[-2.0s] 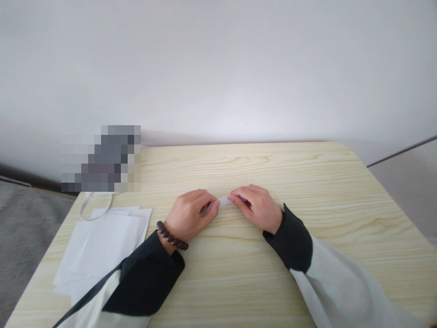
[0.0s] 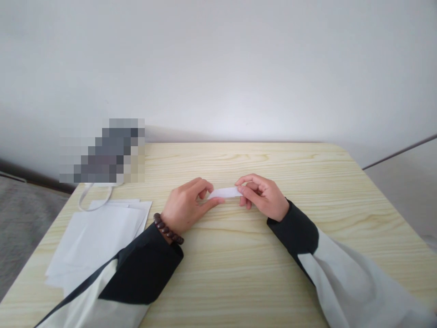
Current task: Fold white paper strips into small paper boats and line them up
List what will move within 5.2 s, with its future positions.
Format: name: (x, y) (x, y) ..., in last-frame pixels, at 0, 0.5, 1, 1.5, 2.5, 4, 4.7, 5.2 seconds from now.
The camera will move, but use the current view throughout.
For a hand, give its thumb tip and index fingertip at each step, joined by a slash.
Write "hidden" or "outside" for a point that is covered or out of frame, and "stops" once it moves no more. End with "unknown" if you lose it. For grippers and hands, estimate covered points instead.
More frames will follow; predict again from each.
small white folded paper boat: (225, 192) (229, 195) (230, 198) (231, 203) (229, 204) (230, 189) (229, 193) (229, 187)
left hand: (224, 199)/(213, 194) (222, 199)/(227, 195) (220, 202)/(226, 200) (222, 206)/(227, 203) (222, 204)/(228, 201) (218, 195)/(217, 189) (215, 191)/(217, 195) (215, 192)/(213, 187)
right hand: (239, 189)/(236, 188) (236, 198)/(231, 194) (237, 198)/(233, 190) (239, 205)/(233, 203) (232, 207)/(228, 202) (242, 191)/(244, 188) (240, 190)/(239, 194) (245, 190)/(242, 179)

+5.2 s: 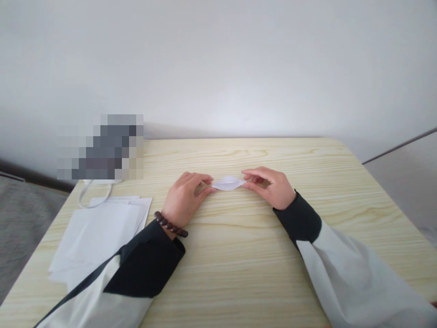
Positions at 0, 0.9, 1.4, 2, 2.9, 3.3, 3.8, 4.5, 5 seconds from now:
small white folded paper boat: (228, 183) (326, 147) stops
small white paper sheet: (102, 231) (102, 231) (102, 231) (102, 231) (102, 231) (110, 224) (117, 223) (226, 189) (226, 189)
left hand: (215, 189)/(212, 183) (223, 195)/(221, 178) (223, 195)/(221, 178) (223, 194)/(223, 177) (133, 225)/(134, 222) (130, 219)/(128, 225) (134, 213)/(131, 217) (226, 207)/(235, 205) (220, 193)/(213, 173)
right hand: (244, 186)/(241, 175) (336, 149)/(336, 147) (335, 150)/(341, 145) (279, 165)/(280, 157) (236, 185)/(233, 178) (236, 185)/(233, 179) (236, 185)/(232, 179) (243, 178)/(241, 169) (236, 182)/(234, 174)

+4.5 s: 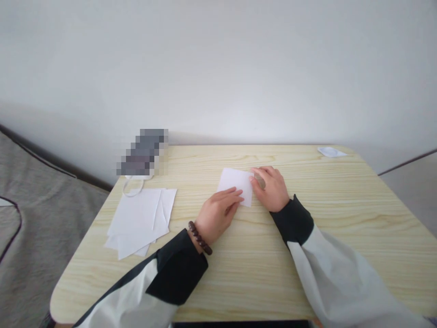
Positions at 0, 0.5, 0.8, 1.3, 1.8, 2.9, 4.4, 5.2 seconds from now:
left hand: (235, 201)/(243, 201) (230, 191)/(225, 174) (227, 188)/(227, 175) (227, 178)/(223, 179) (219, 168)/(229, 179) (231, 183)/(229, 184) (237, 189)/(234, 192) (231, 184)/(229, 185)
right hand: (251, 178)/(250, 171) (244, 182)/(243, 175) (244, 182)/(245, 180) (247, 183)/(249, 184) (255, 185)/(239, 184) (245, 188)/(242, 186) (239, 189)/(238, 193) (243, 194)/(240, 191)

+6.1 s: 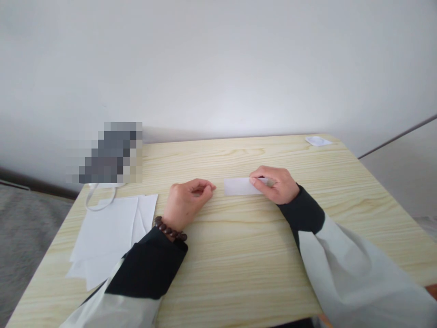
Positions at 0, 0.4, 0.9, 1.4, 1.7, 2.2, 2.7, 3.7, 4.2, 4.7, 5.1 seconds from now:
small white paper sheet: (244, 186) (230, 205) (226, 192) stops
left hand: (214, 188)/(216, 190) (228, 197)/(230, 192) (225, 198)/(227, 188) (221, 195)/(226, 183) stops
right hand: (252, 180)/(250, 185) (229, 194)/(234, 193) (237, 185)/(232, 186) (237, 191)/(230, 191) (238, 192)/(230, 194) (238, 192)/(231, 194) (239, 193)/(231, 195) (238, 195)/(230, 197) (239, 196)/(231, 198) (239, 192)/(231, 189) (245, 194)/(238, 195)

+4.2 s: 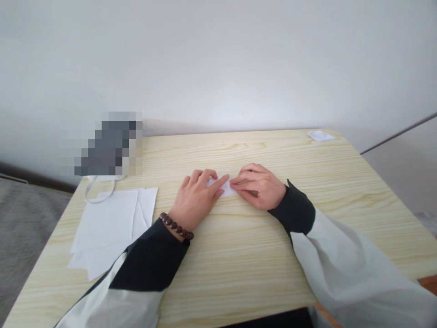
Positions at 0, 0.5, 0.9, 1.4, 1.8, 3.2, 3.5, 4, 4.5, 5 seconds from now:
small white paper sheet: (225, 186) (226, 187) (225, 186) (222, 189) (218, 193) (221, 208) (221, 203) (222, 197) (224, 179) (225, 172)
left hand: (220, 190)/(228, 177) (222, 190)/(229, 178) (220, 190)/(227, 179) (225, 192)/(223, 180) (224, 186)/(223, 182) (222, 189)/(221, 197) (219, 187)/(218, 195) (216, 187)/(226, 188) (215, 182)/(220, 177) (224, 193)/(229, 179)
right hand: (239, 190)/(231, 191) (239, 186)/(231, 183) (245, 188)/(238, 188) (237, 185)/(234, 179) (231, 182)/(230, 183) (235, 190)/(235, 194) (242, 181)/(237, 185) (238, 181)/(240, 184) (231, 204)/(227, 186) (239, 177)/(238, 178)

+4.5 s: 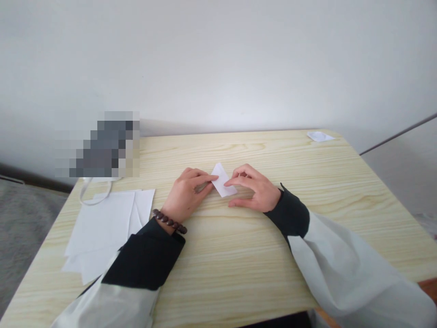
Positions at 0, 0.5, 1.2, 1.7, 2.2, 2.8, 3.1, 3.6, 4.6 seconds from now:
left hand: (214, 184)/(218, 178) (222, 195)/(228, 180) (224, 200)/(234, 182) (224, 200)/(234, 186) (225, 200)/(234, 186) (224, 200)/(234, 188) (224, 199)/(234, 187) (223, 200)/(233, 188) (223, 200)/(230, 191)
right hand: (229, 206)/(225, 188) (237, 178)/(236, 180) (237, 174)/(240, 178) (236, 175)/(241, 176) (236, 175)/(241, 177) (236, 176)/(241, 177) (235, 179)/(239, 175) (249, 177)/(242, 168) (243, 178)/(239, 168)

